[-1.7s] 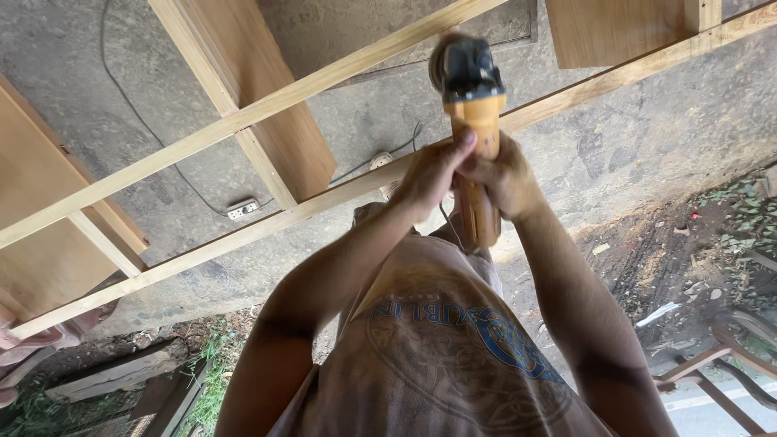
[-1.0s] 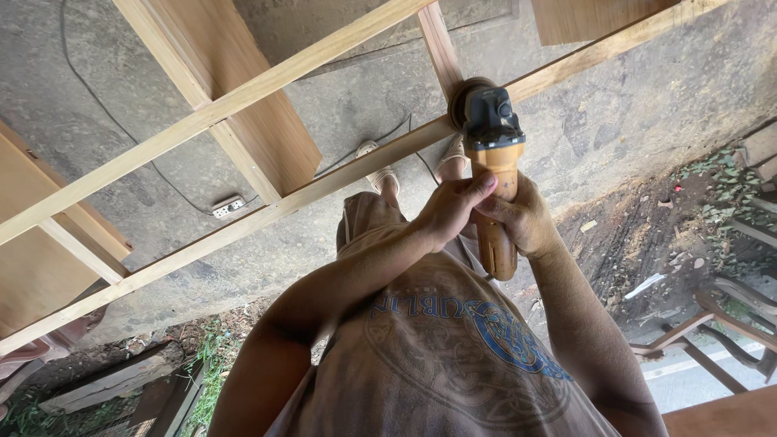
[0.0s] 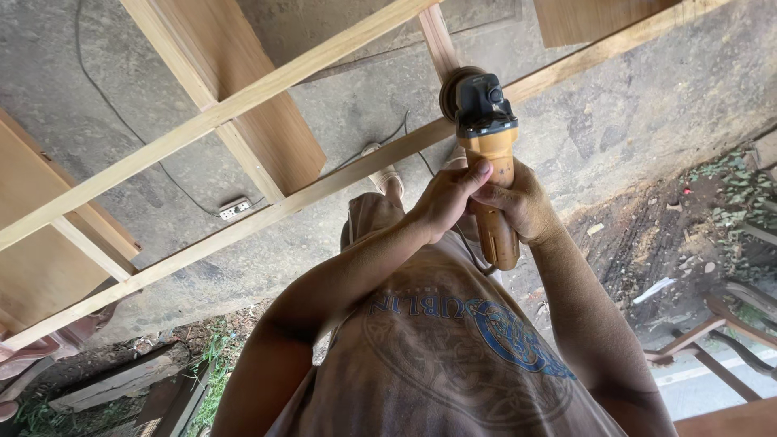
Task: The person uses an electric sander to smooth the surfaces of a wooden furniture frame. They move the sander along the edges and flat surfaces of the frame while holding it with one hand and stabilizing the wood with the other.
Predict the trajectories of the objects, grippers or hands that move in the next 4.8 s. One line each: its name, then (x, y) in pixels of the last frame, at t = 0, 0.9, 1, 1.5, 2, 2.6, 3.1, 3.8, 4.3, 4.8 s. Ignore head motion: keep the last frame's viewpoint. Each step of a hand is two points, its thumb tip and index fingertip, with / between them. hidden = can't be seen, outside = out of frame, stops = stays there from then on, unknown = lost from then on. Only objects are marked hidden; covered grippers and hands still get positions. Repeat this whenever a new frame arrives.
orange and black electric sander: (488, 155) (511, 164) (501, 168) (484, 149) (495, 144) (587, 136) (655, 90) (516, 116) (642, 63) (740, 16)
left hand: (483, 163)/(497, 181) (371, 167)/(357, 141) (354, 160)/(336, 136) (352, 157)/(344, 159) (346, 156)/(350, 137) (361, 149)/(348, 148) (330, 148)/(314, 141) (258, 151)/(236, 132) (257, 154)/(235, 135) (254, 156)/(236, 135)
right hand: (475, 187)/(476, 167) (495, 204)/(499, 182) (487, 204)/(491, 183) (471, 183)/(473, 165) (479, 184)/(485, 167) (564, 160)/(565, 147) (631, 115)/(632, 100) (509, 148)/(507, 126) (619, 86)/(617, 80) (710, 37)/(702, 35)

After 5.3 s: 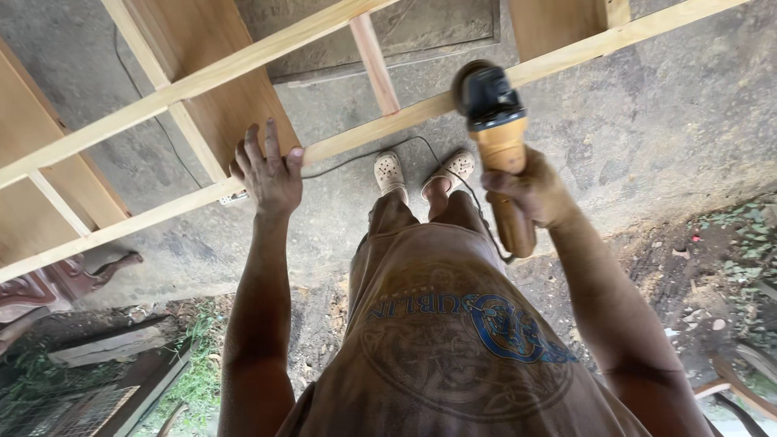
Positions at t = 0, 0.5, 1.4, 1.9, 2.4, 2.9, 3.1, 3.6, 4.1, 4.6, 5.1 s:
orange and black electric sander: (500, 148) (510, 152) (465, 130) (473, 140) (471, 125) (471, 164) (476, 176) (482, 185) (467, 183) (450, 138) (440, 145)
left hand: (301, 149)/(272, 120) (327, 175)/(321, 146) (331, 210)/(299, 182) (332, 211)/(300, 182) (336, 211)/(302, 181) (335, 211)/(300, 181) (335, 210)/(303, 179) (343, 208)/(297, 180) (327, 192)/(297, 172) (330, 193)/(299, 180) (332, 195)/(296, 182)
right hand: (484, 180)/(488, 163) (488, 184)/(494, 167) (454, 169)/(458, 148) (464, 178)/(469, 161) (464, 160)/(469, 145) (462, 199)/(467, 183) (468, 212)/(474, 195) (481, 220)/(481, 197) (478, 223)/(461, 183) (461, 171)/(454, 142) (456, 186)/(452, 157)

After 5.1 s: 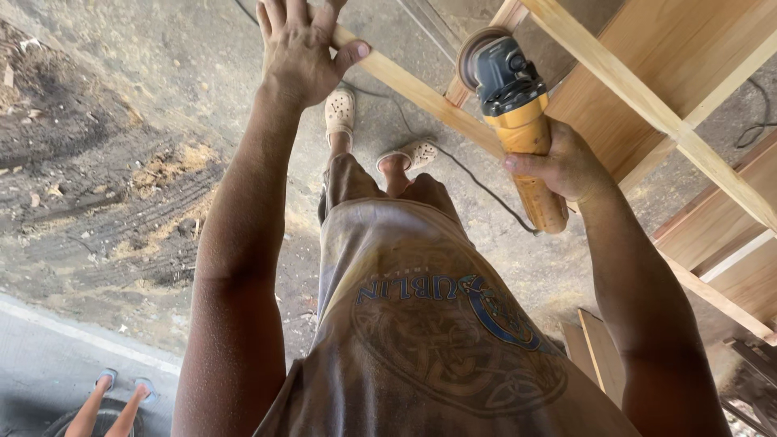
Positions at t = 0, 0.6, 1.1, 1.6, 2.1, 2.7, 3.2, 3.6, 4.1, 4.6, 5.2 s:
orange and black electric sander: (521, 126) (550, 98) (523, 128) (480, 172) (458, 197) (477, 168) (531, 188) (556, 204) (471, 149) (320, 53) (477, 169)
left hand: (374, 54)/outside (370, 57)/(340, 3) (369, 62)/(340, 5) (362, 55)/(346, 5) (354, 29)/outside (412, 29)/outside outside outside (422, 150)/(425, 122) (303, 61)/(325, 100) (474, 174)/(444, 194)
right hand: (504, 168)/(506, 143) (529, 140)/(530, 114) (513, 166)/(512, 141) (465, 209)/(470, 178) (435, 223)/(440, 200) (455, 189)/(464, 170) (513, 190)/(511, 186) (536, 210)/(534, 200) (435, 180)/(448, 159) (299, 120)/(327, 71) (448, 188)/(457, 165)

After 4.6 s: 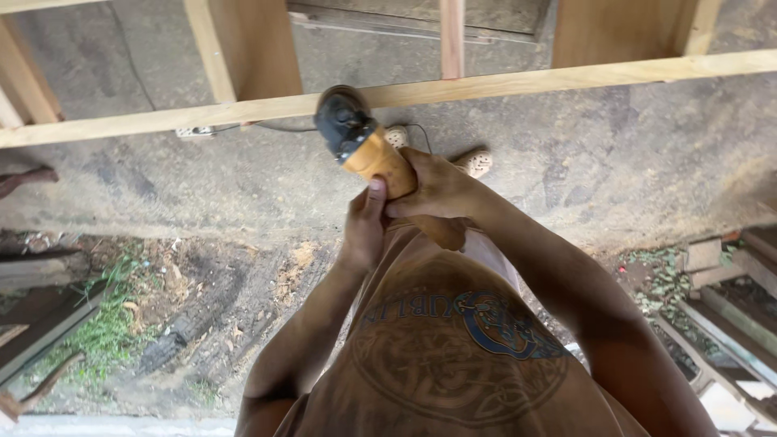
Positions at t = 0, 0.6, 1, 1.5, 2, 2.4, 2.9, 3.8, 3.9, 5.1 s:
orange and black electric sander: (380, 163) (564, 150) (571, 146) (606, 166) (623, 145) (612, 193) (621, 179) (615, 174) (621, 149) (626, 151)
left hand: (372, 178)/(403, 185) (560, 160)/(550, 187) (575, 151)/(559, 163) (614, 170)/(590, 185) (629, 148)/(593, 171) (614, 200)/(587, 212) (618, 186)/(591, 195) (618, 178)/(592, 193) (620, 151)/(594, 172) (630, 148)/(600, 170)
right hand: (390, 216)/(392, 168) (542, 187)/(542, 160) (546, 178)/(551, 152) (582, 191)/(582, 168) (601, 170)/(612, 139) (591, 216)/(599, 190) (618, 208)/(612, 174) (604, 196)/(600, 171) (613, 172)/(609, 146) (627, 164)/(615, 146)

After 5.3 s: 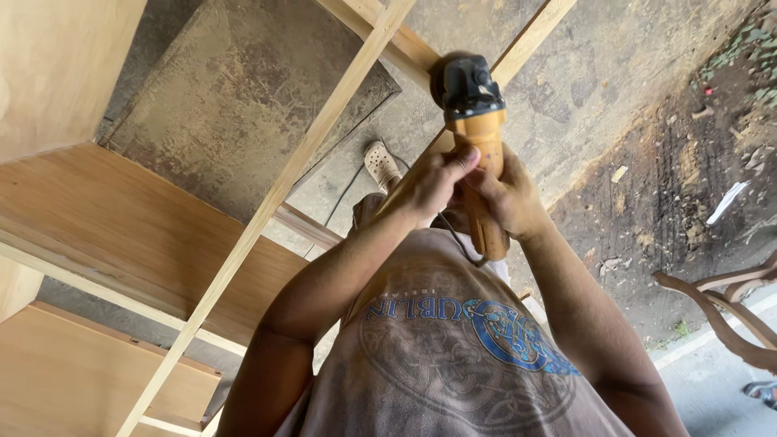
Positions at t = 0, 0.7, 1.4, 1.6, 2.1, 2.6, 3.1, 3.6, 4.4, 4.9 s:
orange and black electric sander: (476, 141) (483, 142) (489, 149) (506, 161) (449, 113) (495, 179) (398, 221) (355, 230) (332, 243) (347, 207)
left hand: (470, 150)/(486, 160) (477, 155)/(486, 169) (486, 161)/(498, 162) (502, 166)/(501, 167) (440, 122)/(458, 135) (494, 192)/(506, 201) (348, 262)/(356, 251) (249, 249)/(254, 239) (254, 263)/(233, 273) (287, 250)/(263, 261)
right hand: (469, 171)/(469, 142) (475, 177)/(469, 147) (481, 182)/(481, 152) (496, 189)/(493, 159) (442, 150)/(442, 112) (486, 221)/(484, 187) (413, 255)/(404, 222) (378, 260)/(367, 235) (353, 272)/(342, 238) (373, 240)/(359, 206)

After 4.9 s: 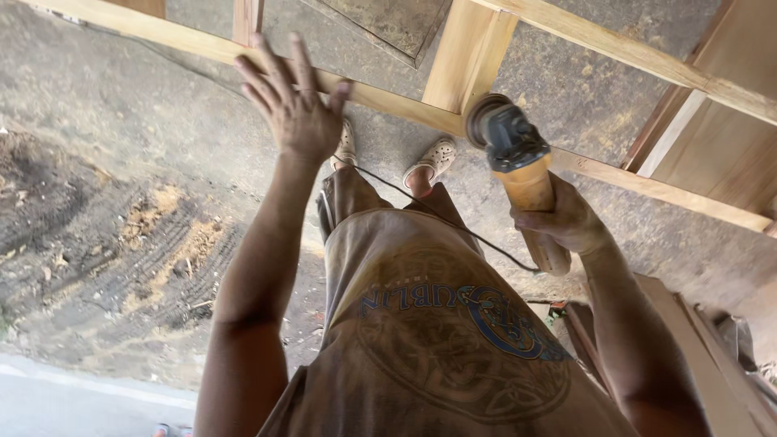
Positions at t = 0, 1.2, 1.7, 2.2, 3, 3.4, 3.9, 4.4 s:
orange and black electric sander: (526, 182) (502, 173) (515, 145) (516, 146) (543, 110) (536, 97) (522, 127) (510, 156)
left hand: (346, 82)/(291, 36) (354, 104)/(315, 56) (353, 103)/(313, 57) (356, 106)/(315, 63) (352, 109)/(317, 64) (353, 105)/(315, 64) (353, 103)/(314, 64) (352, 82)/(325, 47)
right hand: (517, 221)/(513, 186) (505, 220)/(501, 178) (513, 188)/(512, 159) (517, 193)/(510, 154) (538, 156)/(538, 124) (529, 143)/(525, 103) (520, 173)/(517, 143) (498, 200)/(503, 177)

